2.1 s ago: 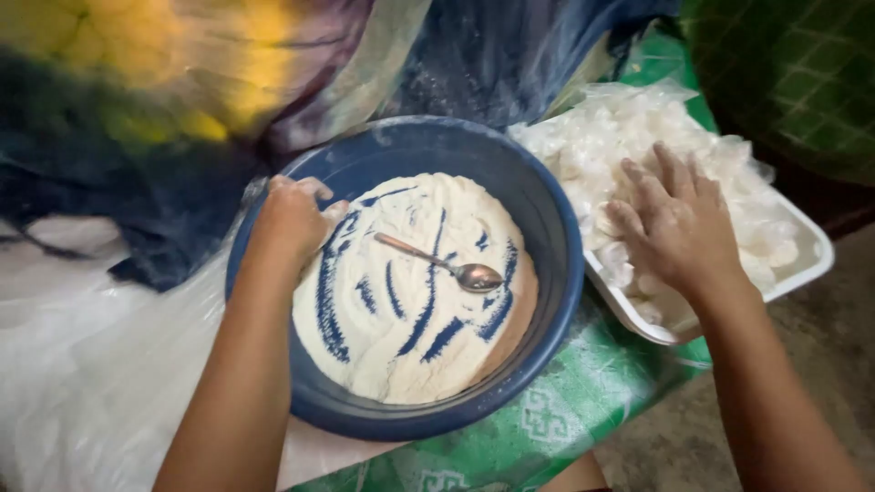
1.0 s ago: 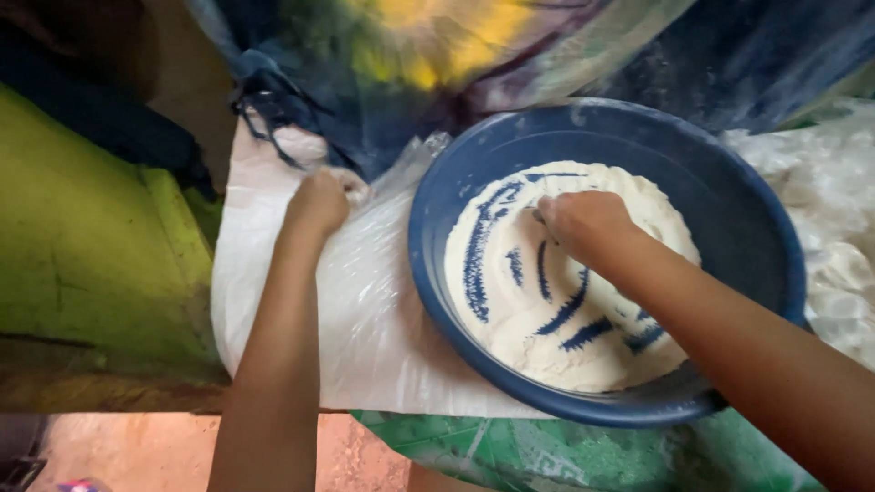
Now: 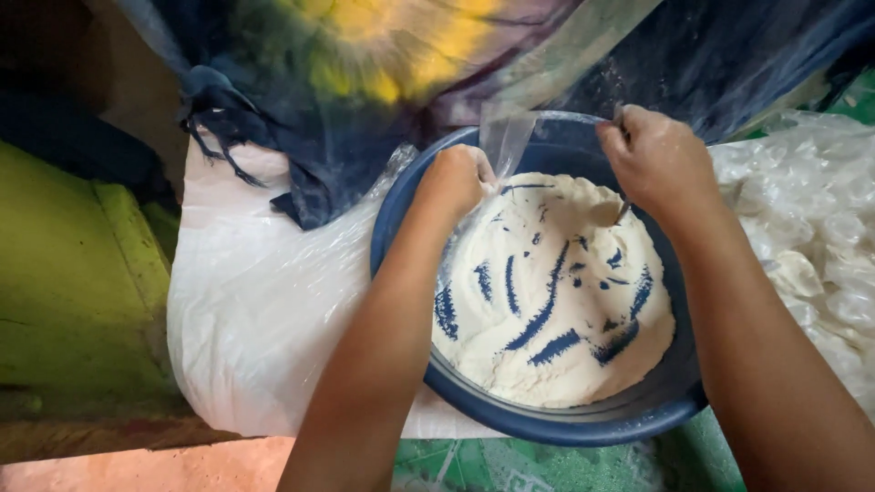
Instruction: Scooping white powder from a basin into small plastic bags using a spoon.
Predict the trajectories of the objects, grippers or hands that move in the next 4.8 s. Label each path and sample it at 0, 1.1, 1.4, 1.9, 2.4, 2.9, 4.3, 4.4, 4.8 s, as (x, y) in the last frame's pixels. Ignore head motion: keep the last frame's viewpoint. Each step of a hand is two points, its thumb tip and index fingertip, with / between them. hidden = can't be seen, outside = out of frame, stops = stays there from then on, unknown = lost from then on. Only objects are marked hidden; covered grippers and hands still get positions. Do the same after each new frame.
metal spoon: (625, 202) (562, 144) (551, 149) (580, 134) (621, 153) (585, 154) (498, 276) (516, 212) (499, 245)
small clear plastic bag: (503, 144) (515, 156) (507, 161) (482, 179) (500, 77) (485, 120) (496, 126) stops
left hand: (491, 187)/(491, 188) (519, 150)/(504, 163) (524, 138)/(499, 181) (492, 134)/(491, 137) (468, 88)/(489, 62) (493, 136)/(508, 130) (482, 129)/(492, 122) (477, 126)/(488, 116) (474, 126)/(486, 116)
right hand: (604, 127)/(621, 146) (595, 102)/(568, 123) (575, 116)/(557, 132) (610, 94)/(591, 113) (625, 108)/(625, 122) (616, 116)/(602, 132) (500, 210)/(500, 248) (538, 158)/(527, 182) (521, 196)/(517, 218)

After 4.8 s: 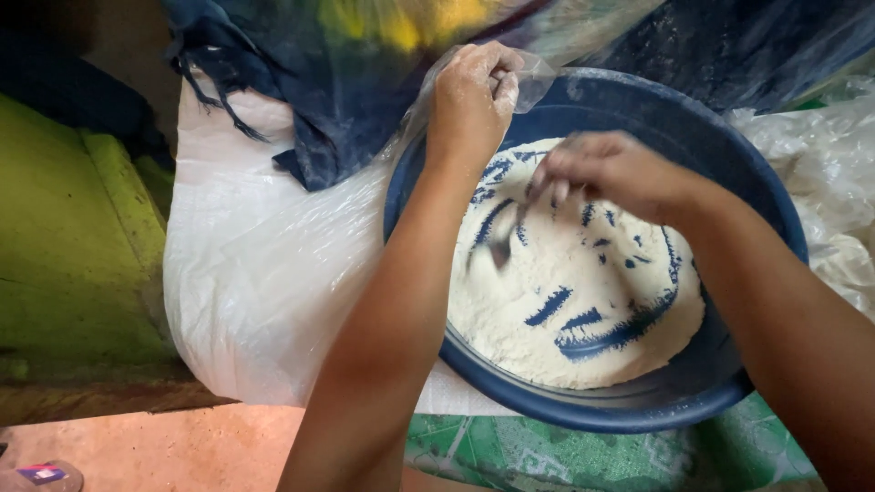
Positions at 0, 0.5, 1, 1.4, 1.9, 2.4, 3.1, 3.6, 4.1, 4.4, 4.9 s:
metal spoon: (520, 216) (568, 177) (634, 83) (589, 113) (586, 139) (643, 79) (532, 265) (627, 94) (604, 101) (633, 75) (585, 241)
small clear plastic bag: (528, 79) (532, 91) (530, 94) (440, 107) (454, 130) (432, 134) (421, 137) (418, 138) (479, 185) (498, 168) (519, 142)
left hand: (502, 81)/(517, 69) (522, 89)/(532, 90) (524, 95)/(539, 91) (535, 109)/(542, 106) (558, 127)/(554, 108) (515, 118)/(528, 102) (497, 100)/(504, 80) (503, 106)/(512, 96) (533, 116)/(541, 100) (512, 100)/(529, 72) (527, 83)/(543, 54)
right hand: (550, 163)/(542, 188) (594, 123)/(574, 149) (723, 28)/(686, 49) (605, 83)/(605, 88) (594, 102)/(600, 105) (701, 32)/(684, 45) (525, 207)/(530, 235) (726, 38)/(686, 59) (663, 55)/(630, 73) (739, 36)/(704, 39) (612, 81)/(611, 77)

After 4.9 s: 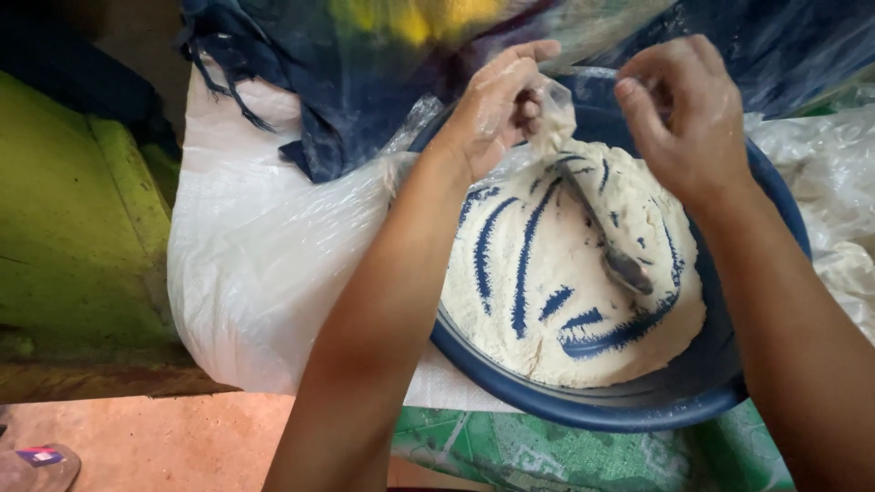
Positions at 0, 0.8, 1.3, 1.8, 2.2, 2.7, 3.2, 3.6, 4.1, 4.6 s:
small clear plastic bag: (530, 139) (594, 160) (565, 155) (592, 176) (598, 151) (572, 133) (566, 124) (558, 112) (589, 147) (565, 139)
left hand: (540, 79)/(558, 51) (570, 171)/(607, 142) (566, 73)/(583, 48) (572, 74)/(589, 62) (600, 128)/(617, 113) (592, 114)/(605, 71) (588, 146)/(593, 149) (540, 117)/(544, 110) (576, 146)/(602, 130) (566, 129)/(580, 112)
right hand: (628, 79)/(626, 76) (672, 35)/(681, 46) (626, 71)/(637, 76) (644, 47)/(663, 60) (656, 50)/(680, 58) (612, 80)/(654, 38) (572, 116)/(560, 97) (614, 105)/(619, 127) (603, 124)/(588, 122) (592, 109)/(586, 115)

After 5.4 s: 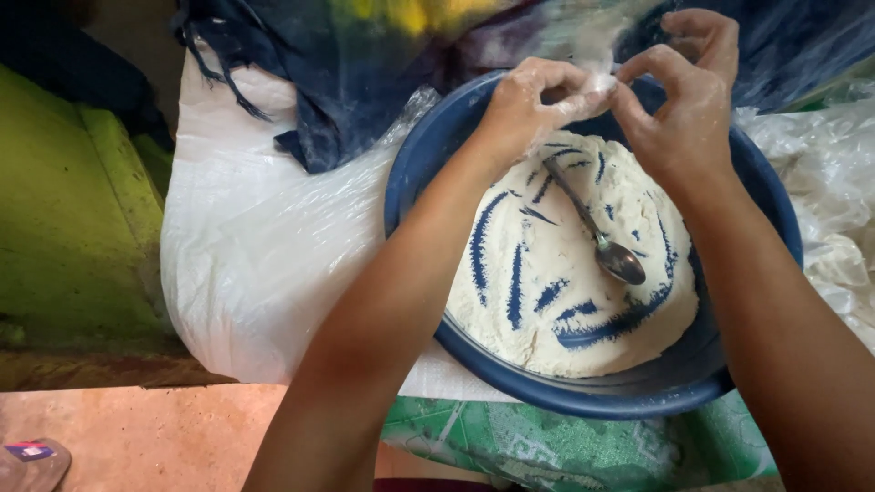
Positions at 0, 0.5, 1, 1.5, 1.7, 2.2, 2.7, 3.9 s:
metal spoon: (595, 228) (595, 228) (595, 228) (595, 228) (595, 228) (595, 228) (580, 231) (676, 137)
small clear plastic bag: (593, 68) (579, 85) (618, 78) hidden hidden hidden hidden hidden
small clear plastic bag: hidden hidden hidden hidden hidden hidden (356, 183) (571, 122)
left hand: (600, 101)/(595, 89) (587, 87)/(593, 88) (579, 75)/(574, 87) (535, 99)/(539, 97) (540, 98)/(544, 98) (535, 27)/(536, 16) (348, 198)/(359, 191) (512, 136)/(531, 137)
right hand: (611, 79)/(620, 82) (598, 91)/(607, 94) (650, 46)/(658, 56) unknown

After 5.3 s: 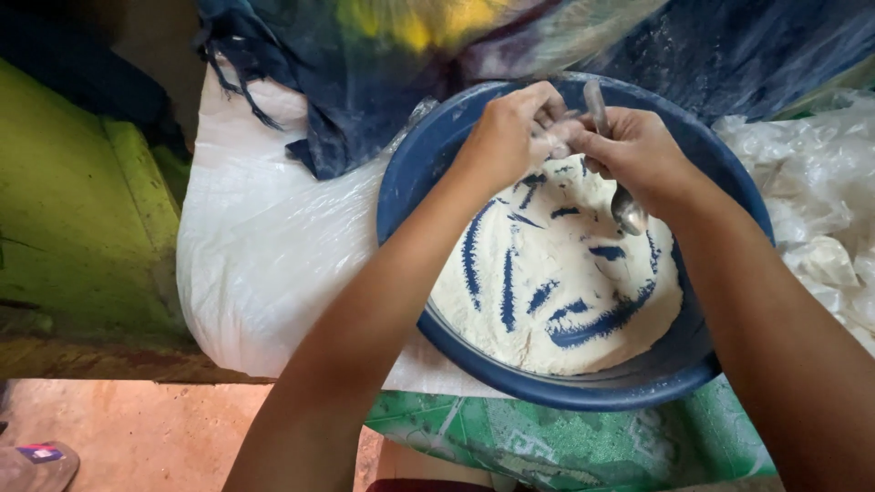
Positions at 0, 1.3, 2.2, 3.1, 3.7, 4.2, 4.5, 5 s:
metal spoon: (611, 161) (551, 155) (568, 244) (587, 152) (629, 246) (695, 118) (671, 118) (645, 110)
small clear plastic bag: (554, 139) (473, 108) (504, 80) (435, 83) (551, 134) (455, 186) (445, 205) (443, 206)
left hand: (572, 128)/(556, 122) (444, 39)/(448, 25) (496, 35)/(491, 17) (462, 35)/(456, 39) (515, 122)/(548, 115) (548, 137)/(581, 117) (558, 146)/(579, 127) (569, 158)/(568, 141)
right hand: (566, 134)/(567, 145) (585, 128)/(567, 148) (608, 192)/(594, 212) (632, 125)/(606, 143) (663, 208)/(640, 233) (809, 76)/(752, 95) (741, 59)/(709, 90) (679, 49)/(669, 81)

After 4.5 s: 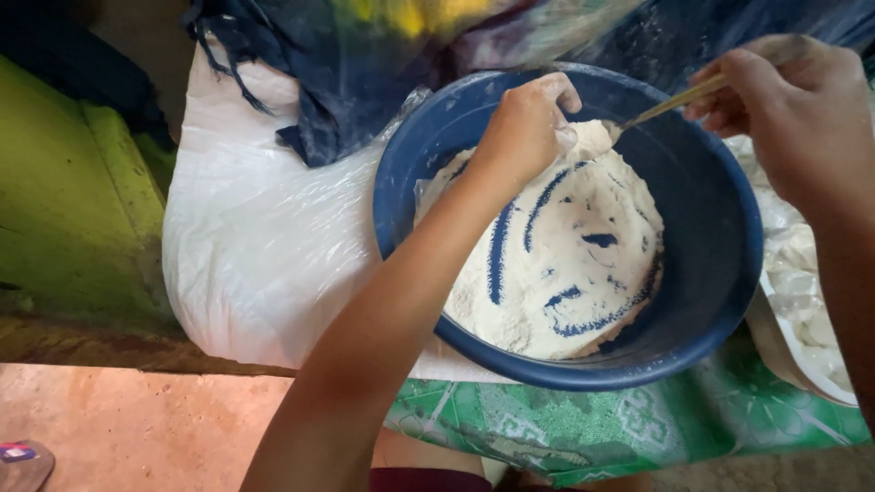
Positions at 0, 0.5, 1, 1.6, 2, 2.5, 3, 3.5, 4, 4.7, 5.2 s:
metal spoon: (663, 107) (640, 98) (588, 117) (599, 179) (635, 110) (636, 82) (616, 168) (557, 212) stops
small clear plastic bag: (437, 194) (436, 195) (435, 192) (430, 198) (428, 195) (532, 131) (542, 124) (536, 128) (546, 121) (545, 109) (533, 108)
left hand: (551, 135)/(573, 117) (562, 147)/(561, 131) (544, 143)/(559, 131) (515, 123)/(533, 108) (500, 132)/(533, 115) (510, 127)/(532, 112) (550, 100)/(541, 74) (555, 72)/(545, 52) (561, 30)/(597, 58) (561, 95)/(546, 114) (531, 77)/(527, 86)
right hand: (732, 48)/(701, 79) (672, 36)/(662, 70) (602, 45)/(620, 87) (625, 127)/(615, 153) (695, 59)/(667, 85) (706, 44)/(686, 50) (657, 86)/(645, 116) (556, 82)/(568, 74) (587, 16)/(590, 28) (564, 94)/(560, 90) (544, 127)/(547, 156)

